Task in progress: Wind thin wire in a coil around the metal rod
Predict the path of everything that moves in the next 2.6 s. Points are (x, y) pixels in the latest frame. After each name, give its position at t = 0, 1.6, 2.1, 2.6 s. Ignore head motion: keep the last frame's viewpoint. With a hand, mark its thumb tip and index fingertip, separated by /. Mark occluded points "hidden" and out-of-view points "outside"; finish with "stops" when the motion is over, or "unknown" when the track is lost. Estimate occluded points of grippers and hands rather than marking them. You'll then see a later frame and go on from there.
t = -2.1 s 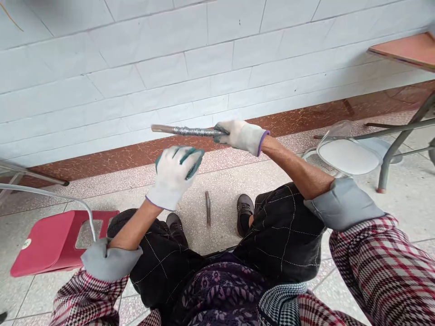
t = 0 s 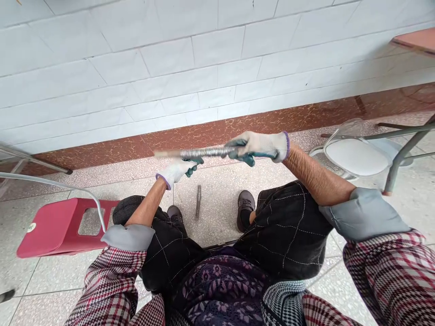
metal rod wrapped in wire coil: hidden (221, 175) (211, 131) (198, 146)
left hand: (196, 164)/(201, 163) (196, 163)/(200, 164) (206, 172)/(209, 171) (202, 169)/(207, 169)

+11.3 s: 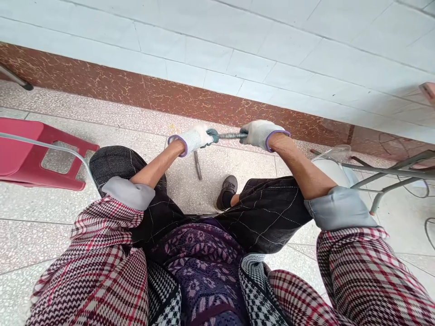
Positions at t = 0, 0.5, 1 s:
metal rod wrapped in wire coil: (228, 136) (227, 102) (221, 150)
left hand: (210, 143)/(216, 144) (219, 147)/(223, 146) (201, 135)/(207, 135)
right hand: (241, 143)/(241, 141) (238, 124)/(239, 123) (232, 149)/(234, 146)

